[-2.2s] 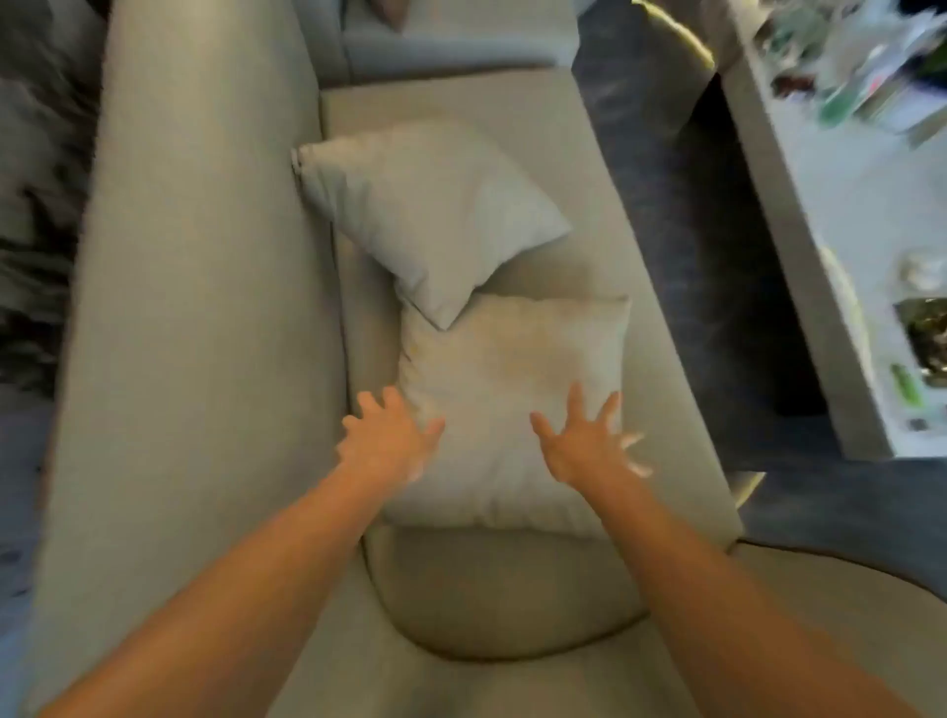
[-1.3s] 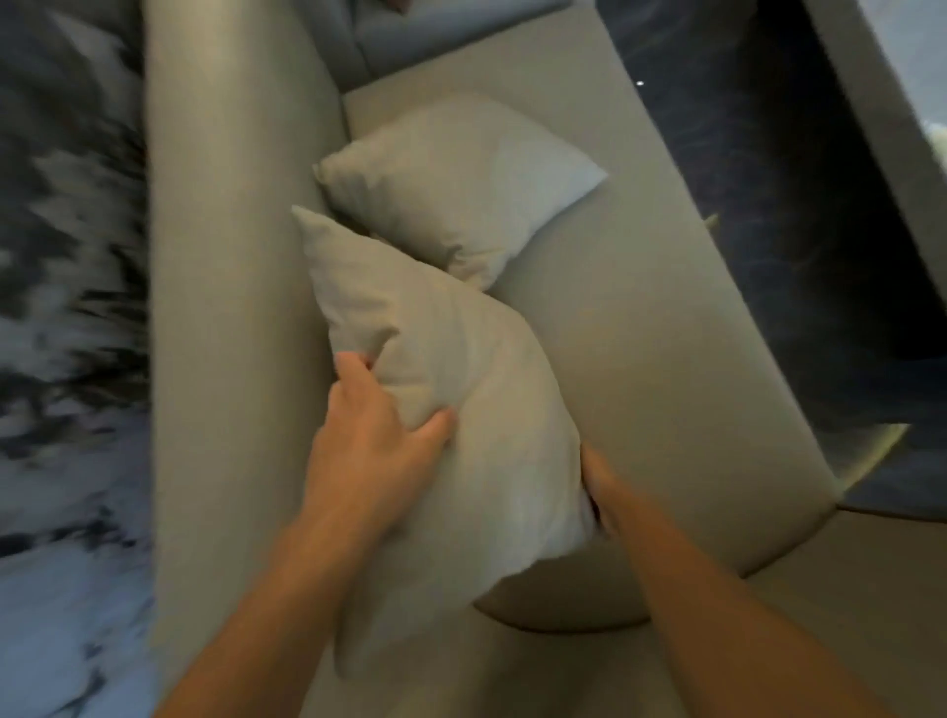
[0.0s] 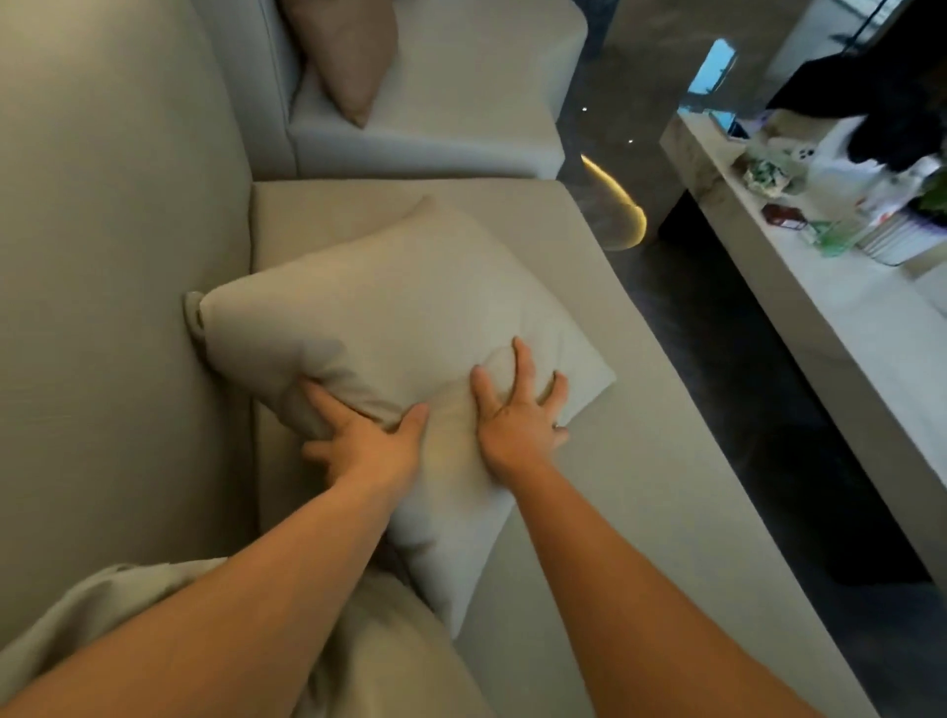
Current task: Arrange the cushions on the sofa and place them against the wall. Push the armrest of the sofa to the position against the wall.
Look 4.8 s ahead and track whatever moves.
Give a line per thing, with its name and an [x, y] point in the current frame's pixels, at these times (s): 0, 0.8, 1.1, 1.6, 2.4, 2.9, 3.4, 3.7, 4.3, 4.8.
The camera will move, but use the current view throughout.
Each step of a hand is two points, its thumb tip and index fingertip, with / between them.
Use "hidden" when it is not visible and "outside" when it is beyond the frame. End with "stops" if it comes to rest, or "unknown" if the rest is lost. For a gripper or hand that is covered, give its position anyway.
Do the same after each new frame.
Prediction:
light grey square cushion: [411, 348] [214, 79] [169, 100] [235, 139] stops
left hand: [426, 408]/[304, 385] [156, 224]/[136, 122] [28, 294]/[29, 150] unknown
right hand: [474, 368]/[513, 341] [188, 237]/[240, 209] [233, 390]/[228, 344] unknown

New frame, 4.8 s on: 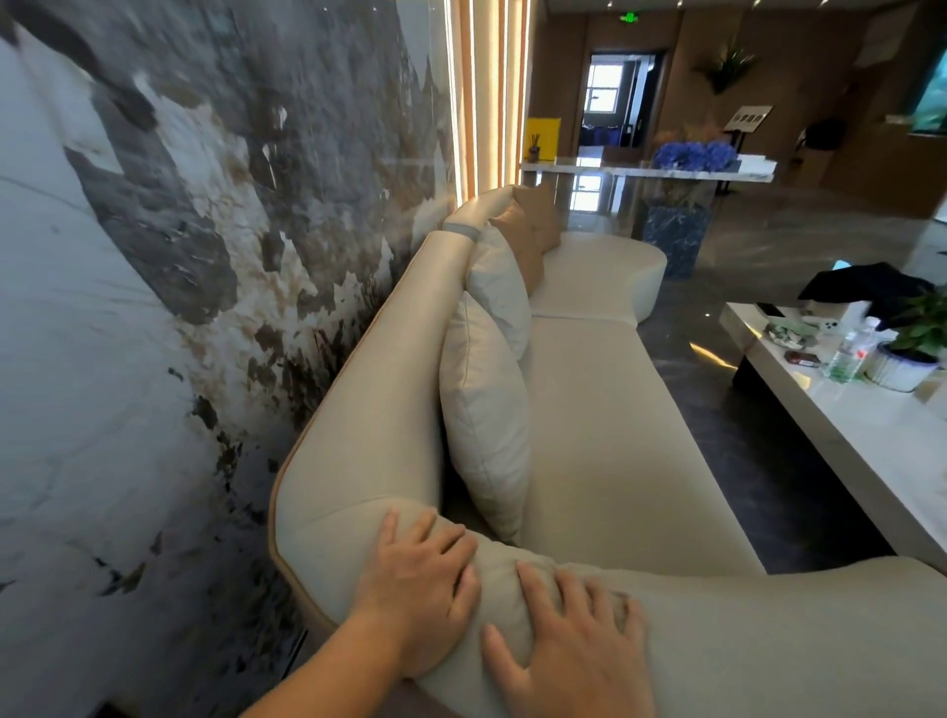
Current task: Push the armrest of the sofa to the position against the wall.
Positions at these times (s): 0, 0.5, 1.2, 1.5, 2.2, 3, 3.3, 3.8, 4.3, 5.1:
cream curved sofa: [550, 429] [532, 427] [523, 441] [536, 447] [541, 460] [535, 437] [529, 463] [538, 502] [534, 483] [517, 451]
left hand: [478, 565]/[481, 534] [492, 596]/[463, 558] [392, 581]/[403, 551] [415, 554]/[399, 555] [479, 644]/[459, 598] [474, 589]/[460, 559] [474, 610]/[441, 601] [493, 645]/[443, 637] [497, 660]/[448, 651] [459, 552]/[445, 553]
right hand: [481, 646]/[520, 603] [490, 589]/[528, 550] [389, 594]/[453, 557] [504, 645]/[526, 565] [534, 658]/[582, 631] [538, 597]/[559, 594] [537, 660]/[562, 613] [543, 704]/[568, 656] [561, 710]/[589, 674] [558, 618]/[578, 580]

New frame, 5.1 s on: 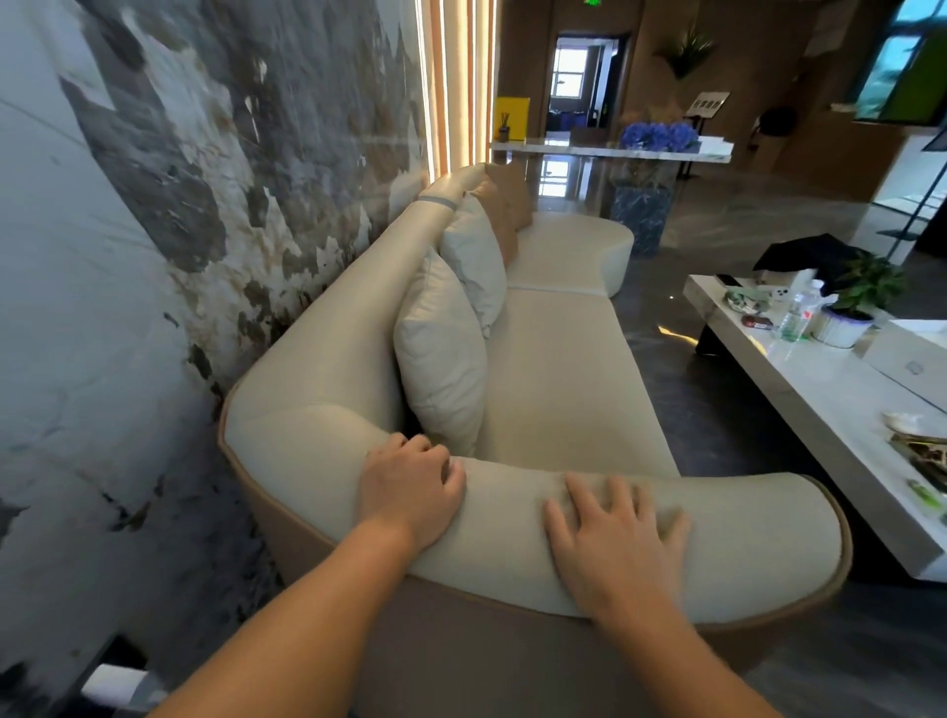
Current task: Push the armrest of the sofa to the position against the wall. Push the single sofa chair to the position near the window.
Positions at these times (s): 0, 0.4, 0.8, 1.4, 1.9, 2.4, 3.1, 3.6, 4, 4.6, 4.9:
left hand: [461, 459]/[446, 468] [479, 470]/[451, 442] [465, 469]/[466, 456] [564, 529]/[504, 537] unknown
right hand: [552, 502]/[566, 479] [530, 531]/[555, 495] [530, 516]/[556, 479] unknown

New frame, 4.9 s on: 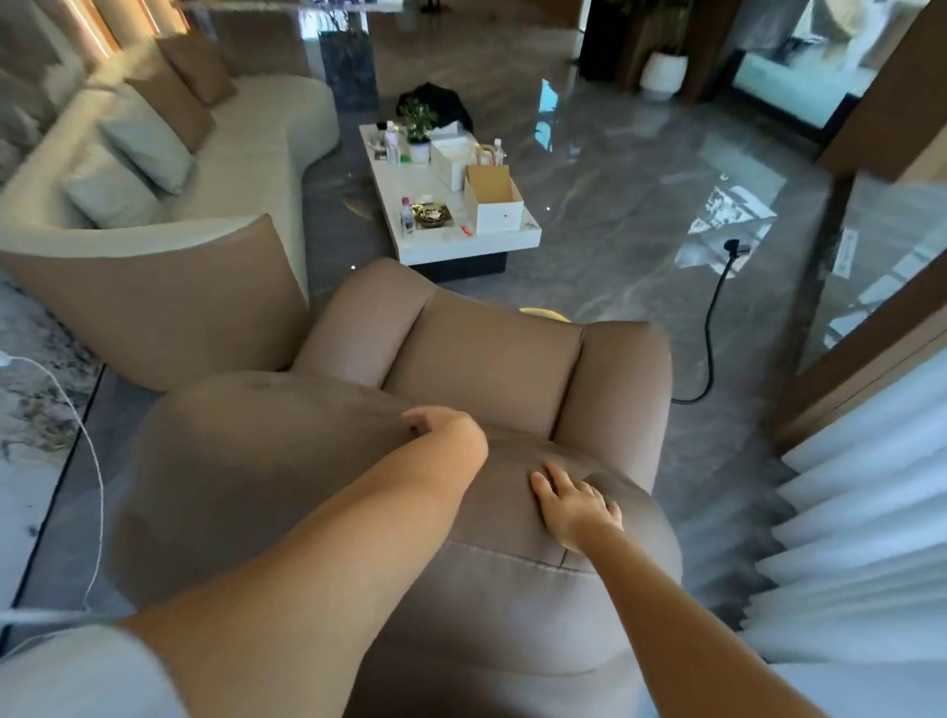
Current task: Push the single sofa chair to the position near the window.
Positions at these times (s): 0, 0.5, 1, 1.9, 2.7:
brown leather armchair: [459, 444] [475, 438] [399, 413] [530, 402] [581, 470]
left hand: [447, 449]/[438, 445] [451, 489]/[457, 457] [310, 591]/[330, 500] [494, 595]/[477, 500] [578, 674]/[572, 583]
right hand: [537, 472]/[547, 463] [594, 486]/[597, 467] [460, 537]/[502, 492] [628, 494]/[633, 443] [736, 551]/[715, 494]

